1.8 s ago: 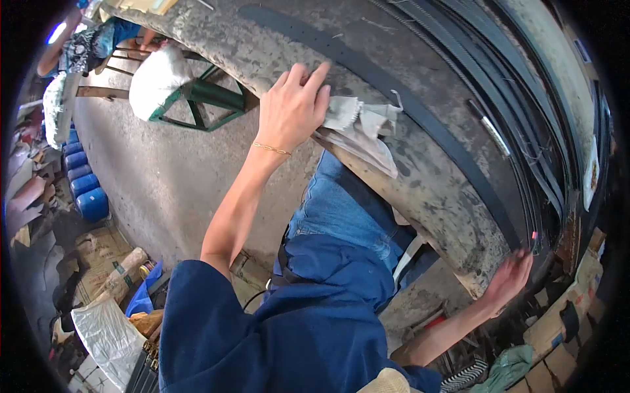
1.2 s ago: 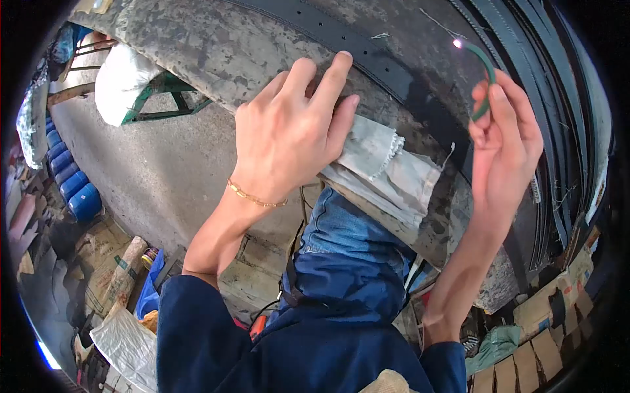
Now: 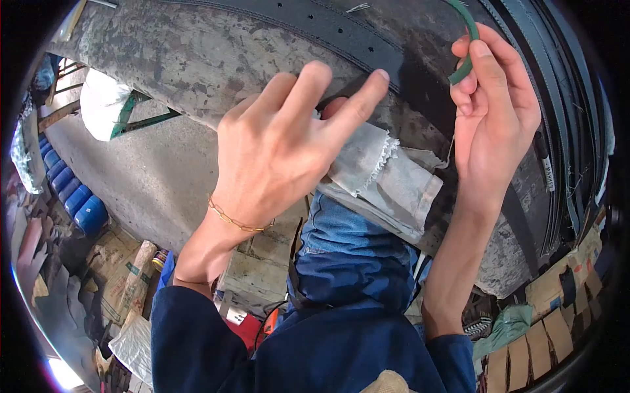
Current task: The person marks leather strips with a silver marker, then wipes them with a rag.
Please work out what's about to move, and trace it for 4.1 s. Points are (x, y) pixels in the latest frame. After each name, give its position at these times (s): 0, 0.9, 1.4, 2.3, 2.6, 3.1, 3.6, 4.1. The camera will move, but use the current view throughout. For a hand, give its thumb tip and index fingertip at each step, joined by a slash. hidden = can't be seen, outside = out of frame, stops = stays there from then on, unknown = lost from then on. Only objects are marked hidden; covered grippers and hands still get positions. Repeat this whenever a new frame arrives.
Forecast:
grey cloth rag: (379, 177) (379, 176) (357, 156) (355, 132) (358, 129) stops
curved green incense coil piece: (470, 22) (468, 30) (471, 34) (450, 42) (445, 44) stops
dark leather belt strip with punched holes: (441, 106) (441, 106) (441, 106) (431, 99) (429, 102) (426, 105) (424, 108) (422, 110)
left hand: (305, 110)/(381, 79) (315, 107)/(361, 69) (328, 59)/(339, 36) (367, 20)/(349, 5) (368, 22)/(350, 4) (349, 15)/(350, 6) (350, 16)/(344, 8) (351, 18)/(345, 9)
right hand: (485, 52)/(473, 24) (474, 41)/(472, 23) (478, 43)/(474, 23) (462, 57)/(454, 34) (458, 59)/(449, 36) (457, 61)/(448, 37) (455, 63)/(447, 40) (460, 61)/(452, 37)

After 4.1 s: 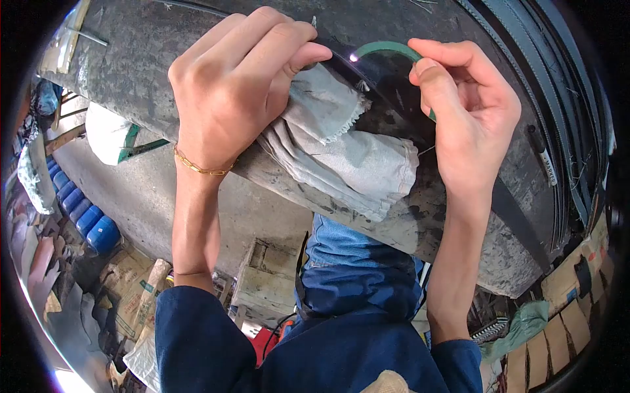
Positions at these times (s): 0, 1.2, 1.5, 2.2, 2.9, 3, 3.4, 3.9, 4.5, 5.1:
grey cloth rag: (333, 147) (280, 183) (248, 98) (298, 105) (230, 124) (229, 125) (226, 126) (272, 155) (345, 112) (340, 80)
curved green incense coil piece: (408, 51) (375, 67) (442, 41) (463, 40) (460, 35) (460, 35) (441, 33) (571, 182) (530, 289) (505, 313)
dark leather belt strip with punched holes: (415, 116) (433, 104) stops
left hand: (313, 42)/(306, 34) (281, 214)/(252, 224) (257, 122)/(244, 112) (319, 115)/(313, 98) (331, 124)/(338, 82) (330, 125)/(339, 85) (331, 124)/(335, 92) (375, 170)/(372, 169) (379, 140)/(385, 87) (339, 110)/(357, 55)
right hand: (427, 67)/(416, 43) (397, 81)/(386, 62) (452, 59)/(444, 35) (475, 59)/(468, 32) (475, 57)/(465, 28) (473, 57)/(465, 29) (451, 53)/(447, 29) (559, 205)/(566, 188) (523, 295)/(528, 289) (501, 316)/(503, 313)

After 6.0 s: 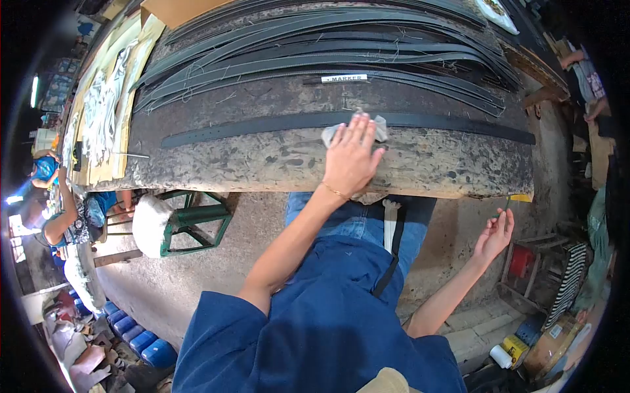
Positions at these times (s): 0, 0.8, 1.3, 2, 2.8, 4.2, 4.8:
grey cloth rag: (352, 131) (266, 134) (271, 139) (271, 139) (270, 128) (286, 126) (286, 126)
curved green incense coil piece: (508, 205) (513, 206) (492, 181) (472, 159) (456, 138) (305, 96) (304, 96)
left hand: (379, 149)/(367, 120) (318, 131)/(317, 113) (325, 138)/(326, 119) (325, 136)/(325, 117) (324, 130)/(321, 113) (316, 128)/(307, 113) (315, 127)/(307, 113)
right hand: (505, 214)/(507, 208) (510, 217)/(512, 211) (493, 192)/(495, 185) (476, 173)/(478, 165) (465, 154)/(467, 146) (340, 108)/(339, 104) (341, 107)/(339, 104)

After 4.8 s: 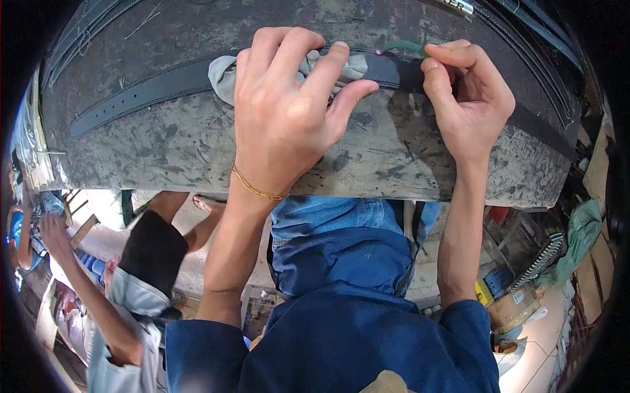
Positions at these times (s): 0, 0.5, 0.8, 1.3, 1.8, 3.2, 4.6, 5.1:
grey cloth rag: (283, 75) (279, 79) (355, 49) (387, 58) (391, 66) (306, 50) (121, 184) (113, 180)
curved green incense coil piece: (411, 46) (538, 64) (583, 187) (558, 226) (559, 220) (558, 266) hidden hidden
silver permanent marker: (453, 3) (453, 3) (453, 3) (453, 3) (453, 3) (453, 3) (199, 77) (173, 89)
black marker cap: outside outside outside outside outside outside (163, 161) (148, 153)
left hand: (355, 83)/(344, 50) (285, 115)/(284, 80) (384, 86)/(388, 51) (403, 99)/(397, 66) (408, 105)/(400, 64) outside (159, 164)/(144, 166) (148, 153)/(132, 166)
right hand: (427, 59)/(426, 52) (485, 64)/(482, 42) (560, 180)/(568, 160) (550, 208)/(551, 205) (550, 201)/(553, 196) (483, 36)/(478, 33) (165, 91)/(168, 80) (144, 102)/(139, 83)

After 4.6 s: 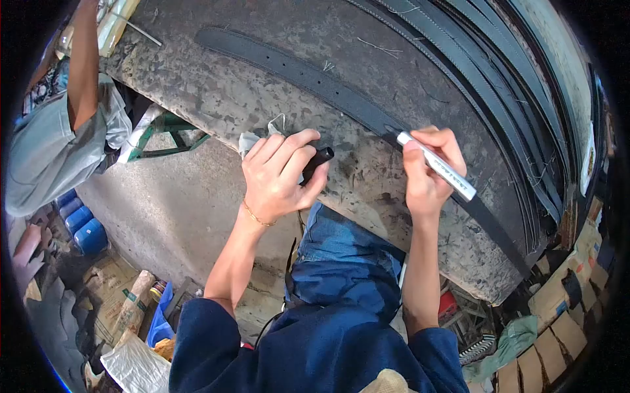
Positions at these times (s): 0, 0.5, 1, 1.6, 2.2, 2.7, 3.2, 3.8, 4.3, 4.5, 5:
grey cloth rag: (256, 143) (254, 134) (253, 137) (310, 150) (301, 151) (300, 149) (299, 151) (301, 150) (301, 150) stops
silver permanent marker: (435, 164) (422, 158) (381, 149) (455, 228) (476, 236) (476, 234) (444, 211) (445, 207) (442, 203) (437, 202) (438, 198)
black marker cap: (319, 160) (311, 144) (306, 147) (295, 145) (283, 129) (285, 124) (289, 129) (293, 129) stops
left hand: (316, 160)/(310, 154) (314, 145)/(300, 145) (310, 145)/(296, 144) (308, 141)/(297, 129) (293, 134)/(282, 113) (296, 132)/(283, 111) (294, 134)/(284, 114) (300, 133)/(287, 115) stops
right hand: (404, 142)/(413, 140) (389, 133)/(399, 121) (346, 122)/(356, 116) (438, 203)/(450, 190) (473, 204)/(481, 211) (472, 203)/(480, 207) (434, 172)/(448, 177) (433, 168)/(446, 174) (428, 165)/(444, 170) (426, 163)/(441, 168) (424, 161)/(440, 165)

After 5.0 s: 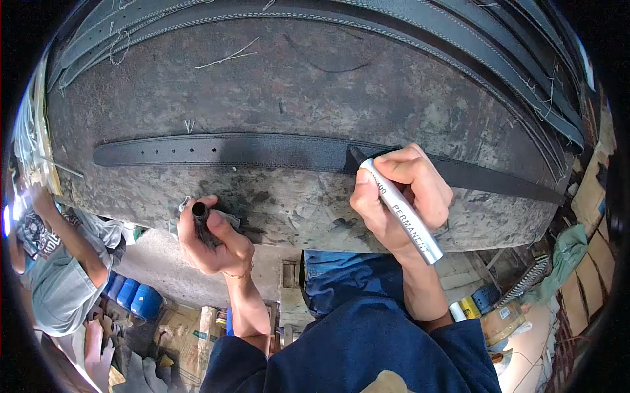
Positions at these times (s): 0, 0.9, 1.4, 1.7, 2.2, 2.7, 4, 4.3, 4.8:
grey cloth rag: (218, 222) (217, 221) (220, 194) (223, 187) (210, 207) (195, 232) (373, 210) stops
silver permanent marker: (400, 209) (400, 206) (461, 199) (460, 198) (458, 198) (499, 215) (523, 210) (522, 210) (527, 219)
black marker cap: (200, 211) (200, 211) (305, 206) (301, 202) (294, 196) (259, 194) (429, 212) stops
left hand: (205, 214)/(188, 201) (207, 214)/(186, 201) (290, 181)/(315, 151) (299, 188)/(343, 151) (288, 178)/(299, 143) (263, 174)/(239, 140) (425, 195)/(453, 165) stops
right hand: (357, 173)/(381, 171) (352, 173)/(377, 168) (435, 164)/(444, 155) (435, 165)/(436, 153) (432, 162)/(431, 152) (493, 185)/(491, 175) (519, 183)/(519, 179) (519, 183)/(519, 179) (529, 189)/(528, 186)

